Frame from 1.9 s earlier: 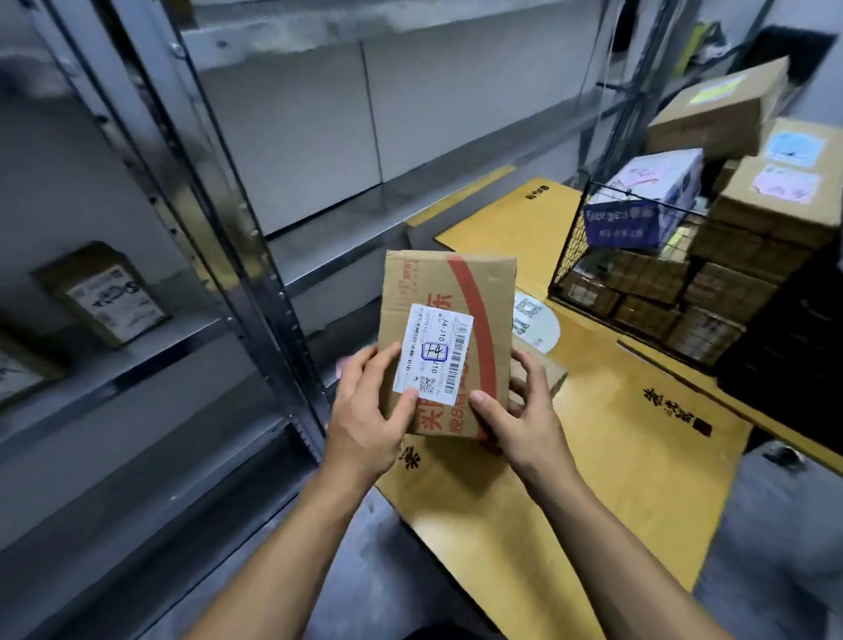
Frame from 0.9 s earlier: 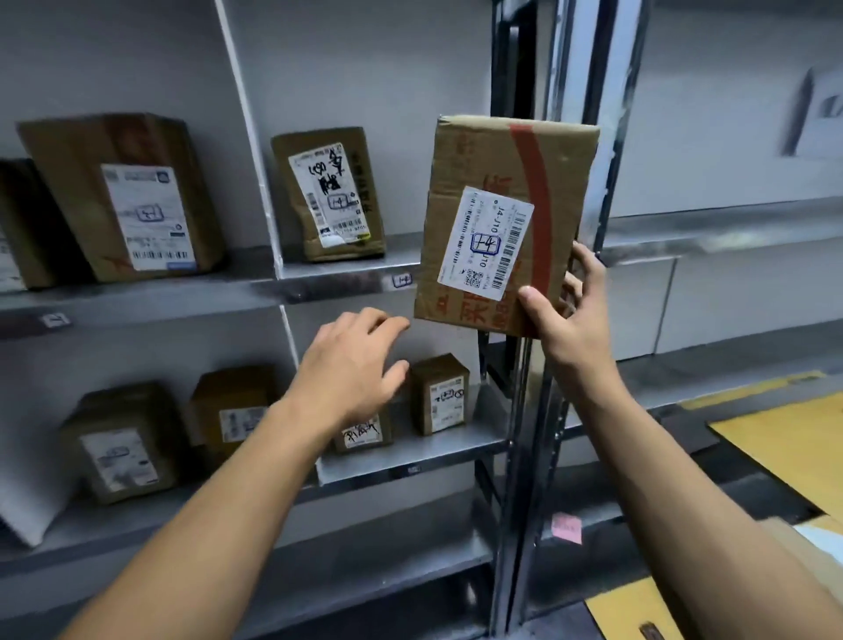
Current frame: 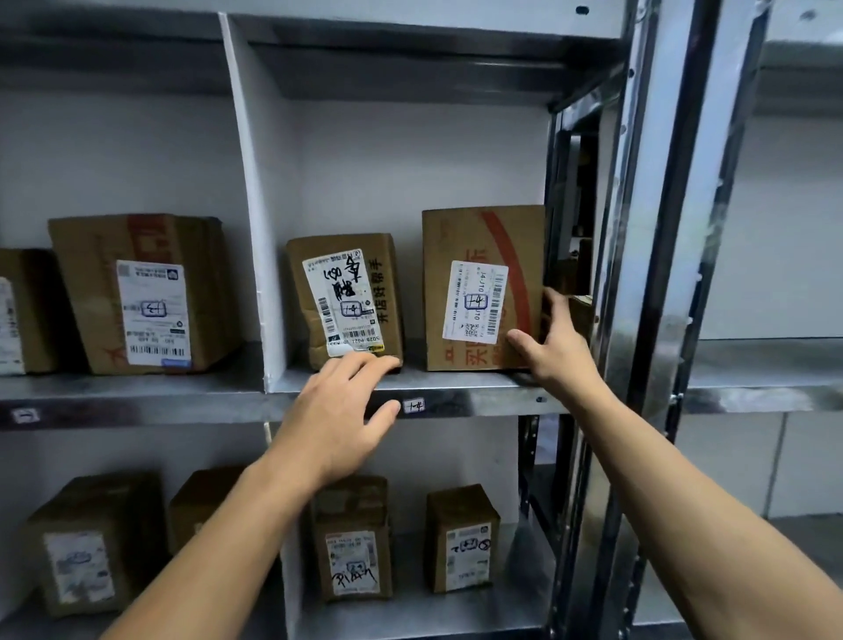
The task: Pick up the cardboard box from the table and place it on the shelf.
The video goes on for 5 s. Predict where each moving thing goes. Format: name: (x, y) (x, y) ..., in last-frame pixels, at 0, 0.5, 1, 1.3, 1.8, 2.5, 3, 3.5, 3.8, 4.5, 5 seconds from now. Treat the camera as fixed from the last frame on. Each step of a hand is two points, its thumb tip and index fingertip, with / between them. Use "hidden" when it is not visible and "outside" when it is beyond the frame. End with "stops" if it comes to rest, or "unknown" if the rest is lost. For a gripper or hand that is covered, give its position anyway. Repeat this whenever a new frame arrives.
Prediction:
left hand: (394, 400)/(395, 355) (400, 423)/(400, 379) (478, 616)/(482, 554) outside outside outside unknown
right hand: (507, 327)/(539, 282) (508, 340)/(545, 294) (569, 621)/(591, 581) outside outside unknown

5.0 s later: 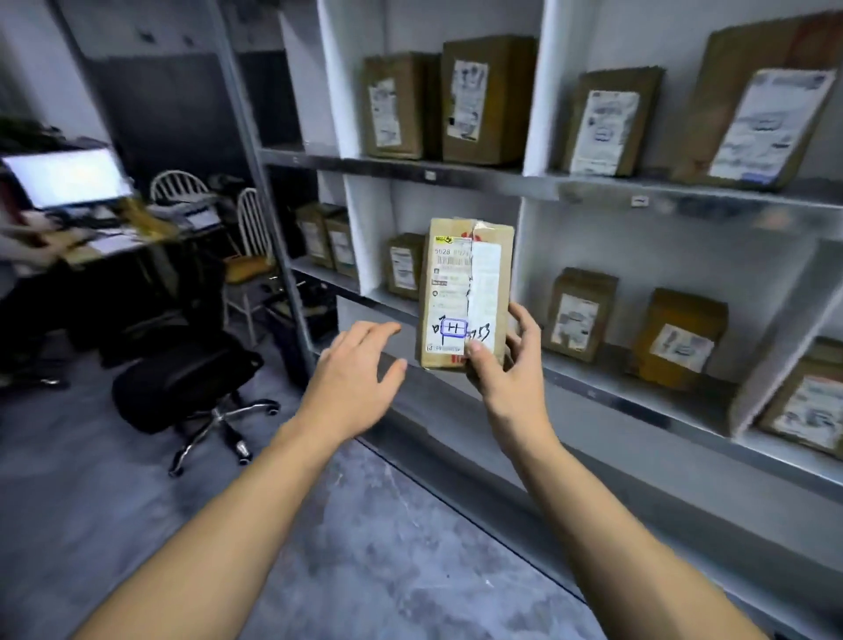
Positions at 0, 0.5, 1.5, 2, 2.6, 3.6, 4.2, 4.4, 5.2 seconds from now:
narrow taped cardboard box with yellow-marked label: (466, 296) (346, 174) (280, 100) (280, 103) (285, 117) hidden hidden hidden hidden
left hand: (400, 358)/(395, 323) (309, 245)/(302, 223) (256, 161)/(254, 147) (262, 158)/(262, 144) (260, 162)/(264, 149) (350, 253)/(368, 249) (489, 443)/(515, 445) (581, 497)/(616, 503) outside
right hand: (470, 340)/(508, 301) (354, 208)/(377, 176) (287, 124)/(300, 104) (285, 118)/(296, 99) (282, 135)/(299, 108) (370, 269)/(386, 269) (485, 490)/(510, 520) (582, 559)/(625, 602) unknown

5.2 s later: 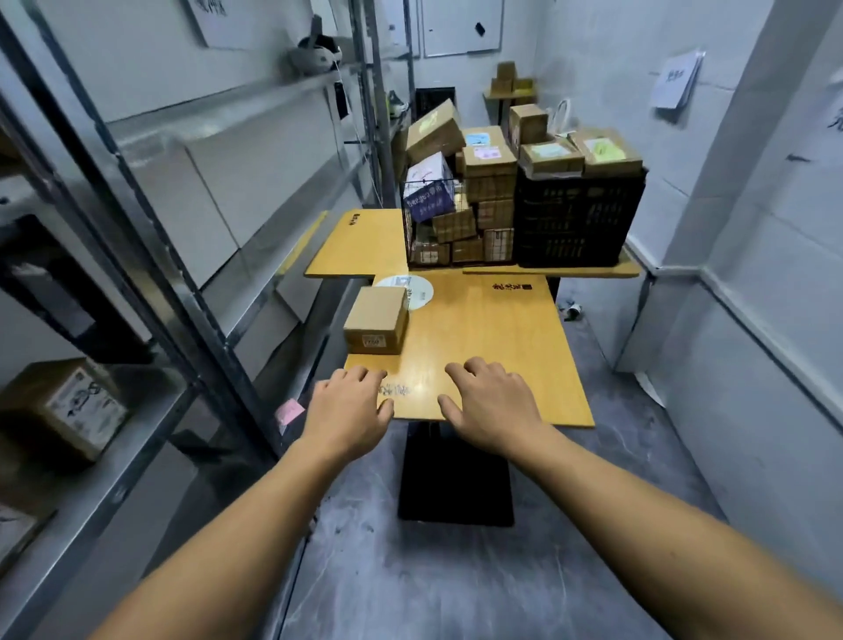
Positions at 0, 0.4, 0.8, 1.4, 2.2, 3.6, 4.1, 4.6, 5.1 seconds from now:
plain cardboard box with blue-marked label: (377, 319) (377, 319) (377, 319) (381, 316) (393, 276) hidden hidden hidden hidden
left hand: (391, 394)/(383, 367) (390, 343)/(374, 324) (369, 299)/(359, 288) (363, 319)/(353, 307) (376, 292)/(361, 280) unknown
right hand: (441, 396)/(452, 373) (422, 338)/(431, 324) (398, 300)/(407, 293) (382, 317)/(390, 308) (418, 286)/(415, 266) outside unknown

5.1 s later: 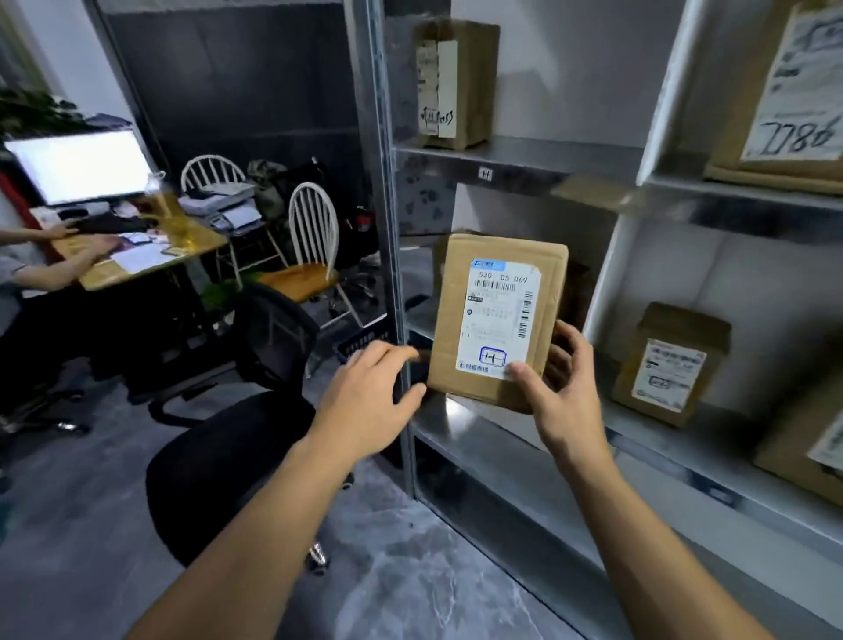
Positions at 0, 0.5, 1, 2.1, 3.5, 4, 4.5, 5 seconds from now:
plain cardboard box with blue-marked label: (498, 322) (483, 176) (542, 48) (552, 82) (523, 69) (523, 69) (547, 81) (571, 85)
left hand: (420, 383)/(414, 351) (398, 274)/(401, 247) (437, 191)/(441, 163) (442, 173)/(452, 148) (441, 47)/(437, 13) (481, 19)/outside (537, 37)/outside (557, 36)/outside
right hand: (511, 362)/(555, 317) (485, 220)/(541, 179) (549, 96)/(601, 37) (558, 110)/(609, 77) (455, 34)/(473, 12) (530, 4)/outside (580, 20)/outside (611, 20)/outside

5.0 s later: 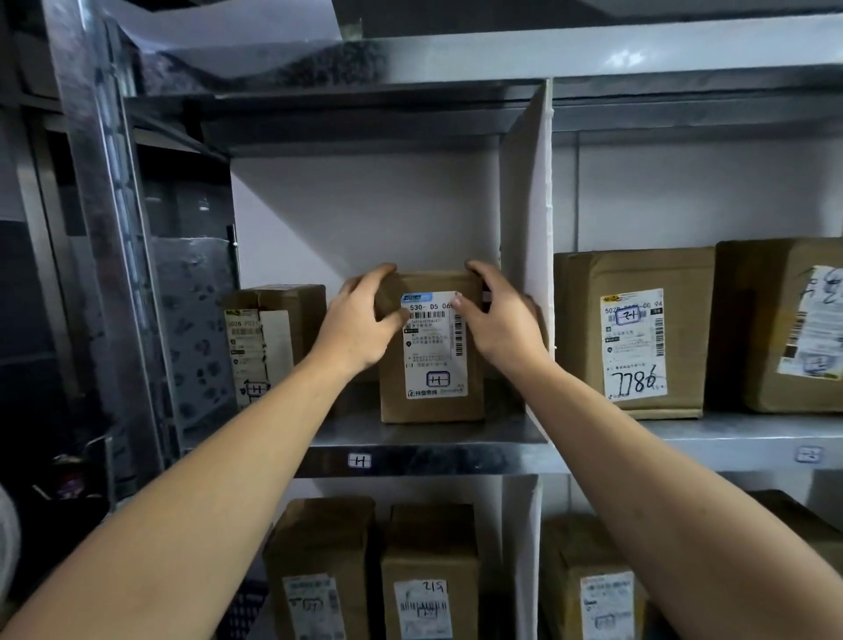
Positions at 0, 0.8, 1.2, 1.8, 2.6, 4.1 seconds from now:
cardboard box with label marked 7786: (634, 334) (634, 334) (634, 334) (625, 338) (594, 339) (520, 334)
cardboard box with yellow tape and scribbled label: (788, 326) (788, 326) (788, 326) (788, 326) (788, 326) (815, 327)
left hand: (408, 306)/(392, 261) (452, 378)/(445, 325) (625, 337)/(619, 280) (637, 292)/(626, 236) (625, 292)/(608, 245) (836, 273)/(817, 226)
right hand: (458, 295)/(470, 261) (554, 374)/(557, 331) (701, 364)/(701, 317) (674, 285)/(671, 239) (668, 281)/(664, 233) outside

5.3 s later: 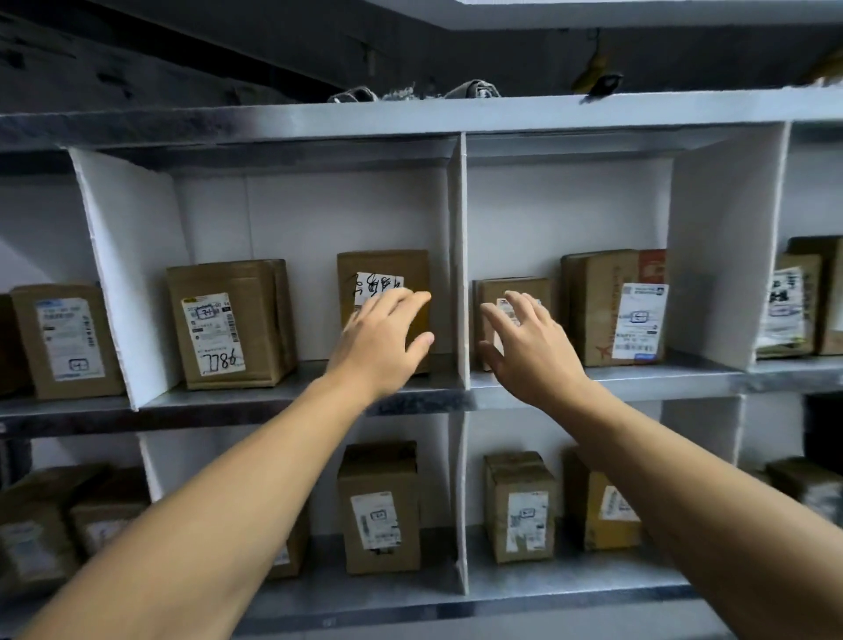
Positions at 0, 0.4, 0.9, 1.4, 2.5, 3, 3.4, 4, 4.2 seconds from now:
cardboard box with red tape and airplane print: (616, 306) (616, 306) (616, 306) (616, 311) (635, 308) stops
left hand: (428, 329)/(425, 290) (542, 297)/(536, 260) (593, 279)/(588, 242) (616, 275)/(615, 245) (618, 288)/(611, 253) (672, 336)/(663, 299) (750, 339)/(744, 296) outside outside
right hand: (483, 343)/(487, 305) (573, 307)/(575, 270) (636, 275)/(640, 243) (652, 281)/(652, 249) (679, 297)/(679, 266) (765, 344)/(762, 317) outside outside outside

